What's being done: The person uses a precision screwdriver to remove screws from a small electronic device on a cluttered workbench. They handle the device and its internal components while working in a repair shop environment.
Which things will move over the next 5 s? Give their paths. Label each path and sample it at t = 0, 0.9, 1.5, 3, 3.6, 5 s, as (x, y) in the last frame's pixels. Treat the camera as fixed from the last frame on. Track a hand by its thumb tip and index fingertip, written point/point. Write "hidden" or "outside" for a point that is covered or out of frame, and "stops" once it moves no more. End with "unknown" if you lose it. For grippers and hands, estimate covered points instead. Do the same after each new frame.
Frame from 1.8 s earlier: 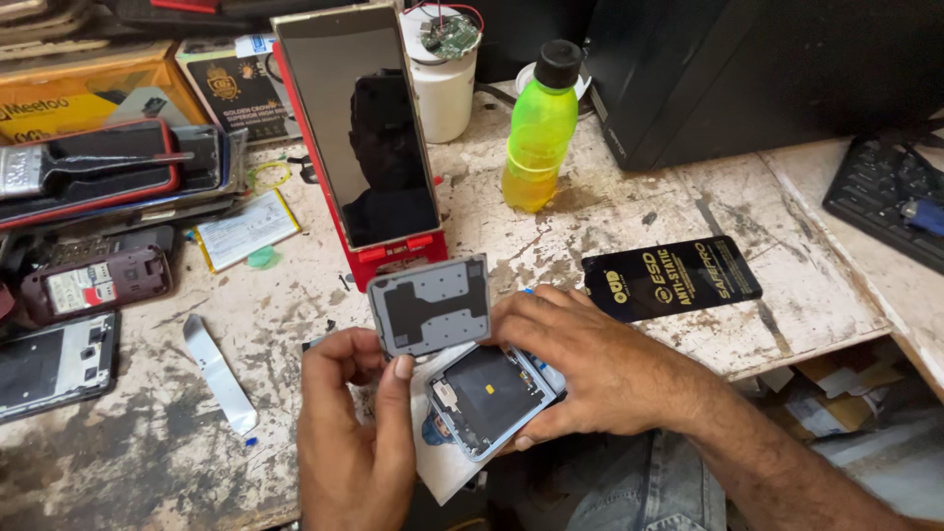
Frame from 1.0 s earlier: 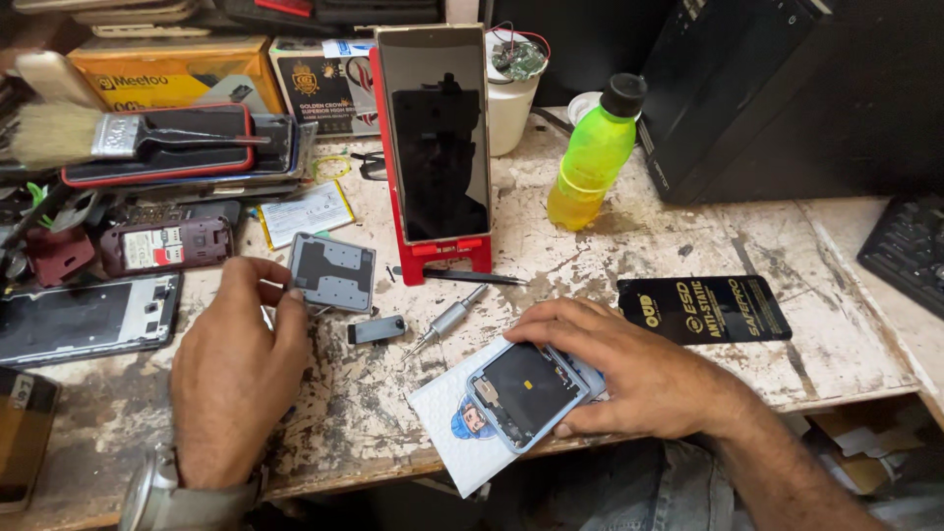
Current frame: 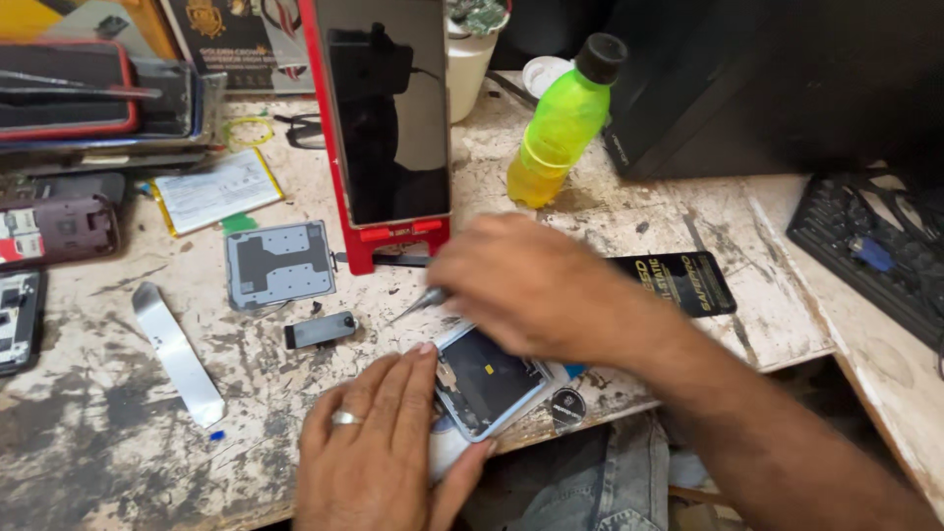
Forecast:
opened light blue flip phone: (490, 376) (473, 370) (471, 375) (450, 368) (442, 375) (422, 386)
silver precision screwdriver: (431, 298) (627, 318) (619, 331) (583, 368) (483, 404) hidden
white and blue cartoon packet: (451, 437) (459, 384) (458, 391) (438, 420) stops
left hand: (482, 446)/(420, 347) (453, 435)/(407, 336) (457, 437)/(400, 336) (456, 454)/(379, 333) (452, 459)/(370, 329) (442, 466)/(357, 343)
right hand: (444, 312)/(433, 286) (615, 335)/(633, 293) (602, 342)/(687, 287) (570, 382)/(649, 321) (482, 429)/(524, 368) (460, 470)/(450, 436)

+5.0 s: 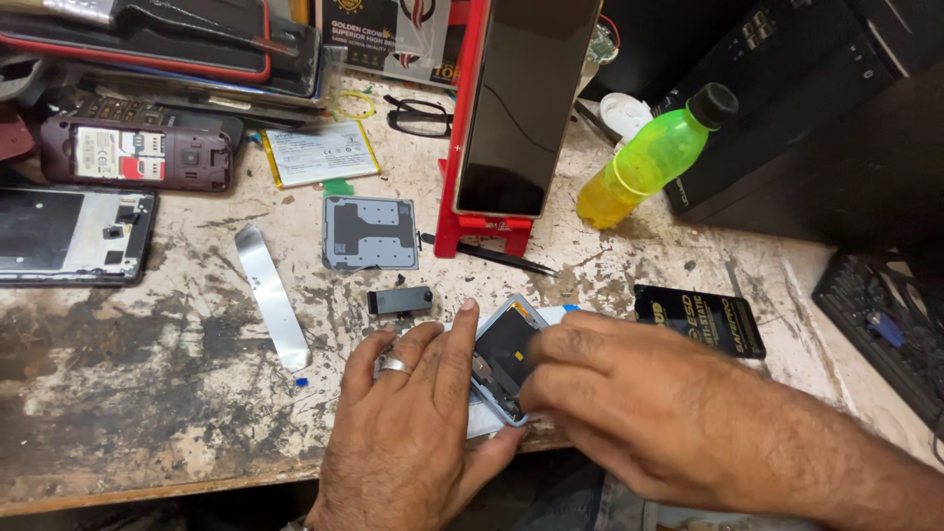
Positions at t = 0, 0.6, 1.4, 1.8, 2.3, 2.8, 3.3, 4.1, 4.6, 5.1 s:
silver precision screwdriver: hidden hidden (555, 382) (583, 371) (566, 377) (586, 367) (580, 377) (611, 346) (560, 360) (551, 358)
left hand: (514, 436)/(459, 306) (514, 433)/(461, 300) (518, 441)/(475, 319) (519, 431)/(485, 332) (510, 423)/(477, 328) (508, 398)/(506, 361) (485, 396)/(494, 356) (390, 236)/(384, 233) (386, 240)/(377, 236) (480, 378)/(446, 304)
right hand: (560, 434)/(548, 403) (545, 425)/(518, 360) (561, 421)/(553, 362) (568, 404)/(554, 343) (583, 407)/(561, 371) (592, 399)/(575, 361) (577, 408)/(564, 377) (608, 375)/(601, 344) (558, 384)/(550, 356) (554, 382)/(544, 350)

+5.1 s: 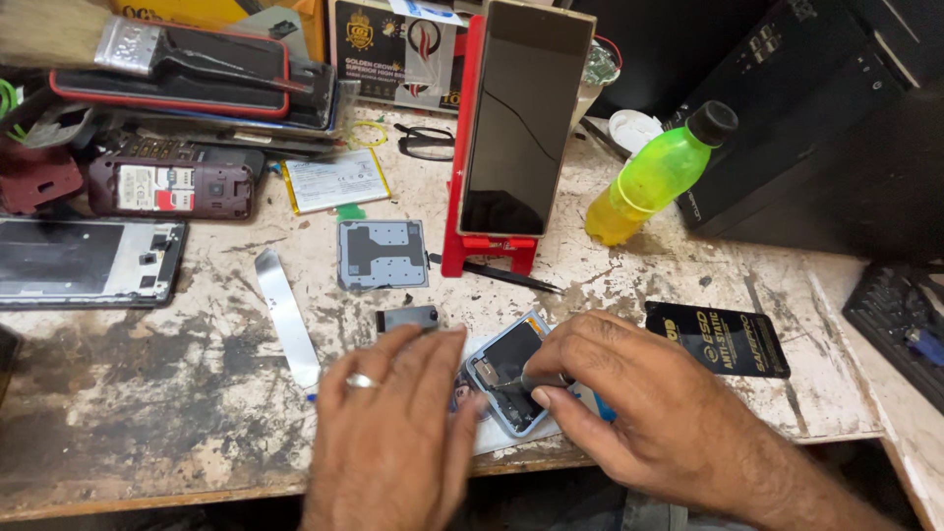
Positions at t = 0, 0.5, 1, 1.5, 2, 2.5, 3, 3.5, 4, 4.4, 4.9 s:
opened light blue flip phone: (513, 372) (516, 373) (516, 378) (509, 377) (506, 376) (505, 391) (511, 380) (513, 385) (515, 387) (515, 380) (519, 380)
silver precision screwdriver: (546, 381) (541, 376) (539, 378) (522, 384) (526, 379) (530, 375) (535, 370) (544, 366) hidden hidden hidden
left hand: (480, 400)/(447, 328) (518, 454)/(460, 319) (512, 458)/(452, 325) (511, 458)/(453, 325) (513, 457)/(455, 328) (509, 456)/(454, 325) (510, 461)/(458, 333) (510, 456)/(462, 331) (518, 452)/(467, 332) (472, 407)/(480, 352) (473, 399)/(482, 352)
right hand: (549, 404)/(539, 373) (538, 401)/(535, 365) (538, 406)/(535, 369) (527, 419)/(521, 372) (533, 423)/(517, 382) (512, 401)/(496, 347) (525, 401)/(507, 331) (525, 393)/(526, 352) (515, 392)/(512, 346) (534, 396)/(524, 367) (554, 405)/(534, 377)

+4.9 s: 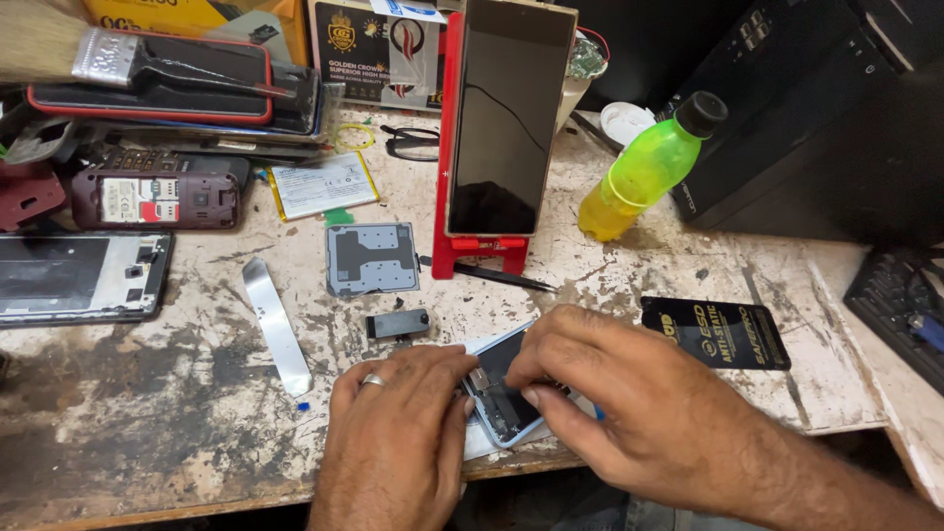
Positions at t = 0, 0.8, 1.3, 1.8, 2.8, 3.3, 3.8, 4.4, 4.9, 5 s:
opened light blue flip phone: (506, 383) (516, 383) (506, 386) (506, 386) (496, 396) (499, 393) (486, 386) (485, 388) (491, 391) (495, 394)
silver precision screwdriver: hidden (535, 372) (531, 339) hidden hidden (500, 320) hidden hidden (488, 334) (492, 326)
left hand: (461, 403)/(470, 355) (486, 391)/(482, 375) (363, 265)/(351, 264) (415, 330)/(382, 274) (504, 454)/(426, 316) (503, 455)/(428, 319) stops
right hand: (540, 409)/(519, 380) (548, 403)/(533, 376) (530, 364)/(524, 336) (512, 373)/(510, 348) (479, 363)/(494, 337) (475, 341)/(475, 298) (475, 353)/(496, 327) (478, 369)/(461, 328) (490, 355)/(472, 313) (476, 361)/(465, 289)

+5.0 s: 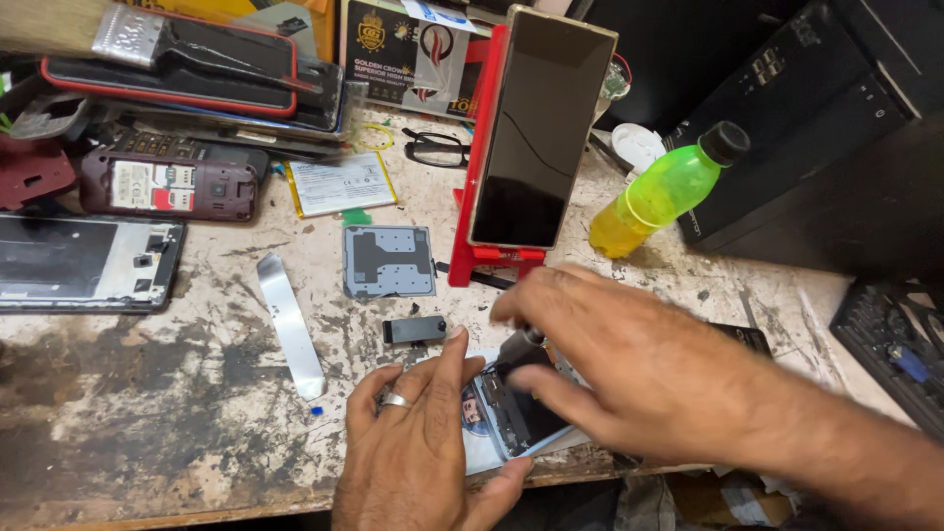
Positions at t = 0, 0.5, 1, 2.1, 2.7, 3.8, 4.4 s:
opened light blue flip phone: (525, 410) (535, 403) (555, 403) (552, 406) (553, 407) (547, 414) (560, 401)
silver precision screwdriver: (522, 341) (537, 345) (584, 332) (554, 357) (552, 362) hidden (574, 344)
left hand: (516, 466)/(446, 332) (514, 474)/(451, 331) (502, 390)/(496, 355) (506, 424)/(478, 349) (505, 424)/(480, 354) (505, 421)/(481, 353) (505, 382)/(496, 355)
right hand: (506, 375)/(495, 302) (548, 372)/(535, 340) (596, 359)/(588, 327) (569, 376)/(557, 347) (562, 375)/(551, 350) (542, 381)/(529, 333) (594, 373)/(580, 344)

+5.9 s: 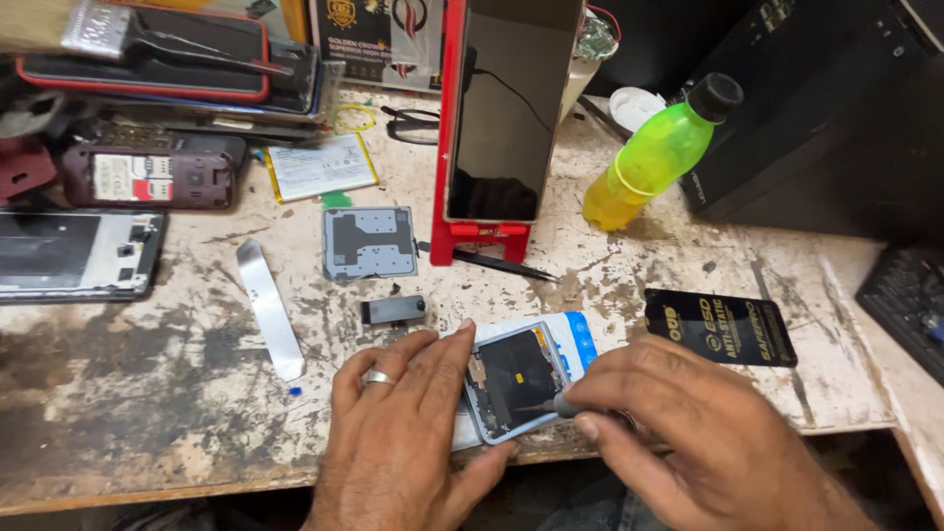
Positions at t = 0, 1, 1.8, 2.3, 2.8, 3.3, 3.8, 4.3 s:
silver precision screwdriver: (568, 404) (542, 424) (537, 434) (537, 428) (541, 423) (544, 417) (547, 412) (523, 428)
right hand: (588, 439)/(577, 409) (563, 457)/(548, 422) (554, 464)/(546, 433) (552, 461)/(552, 422) (547, 487)/(533, 440) (525, 467)/(525, 422) (533, 443)/(524, 389) (527, 458)/(510, 412)

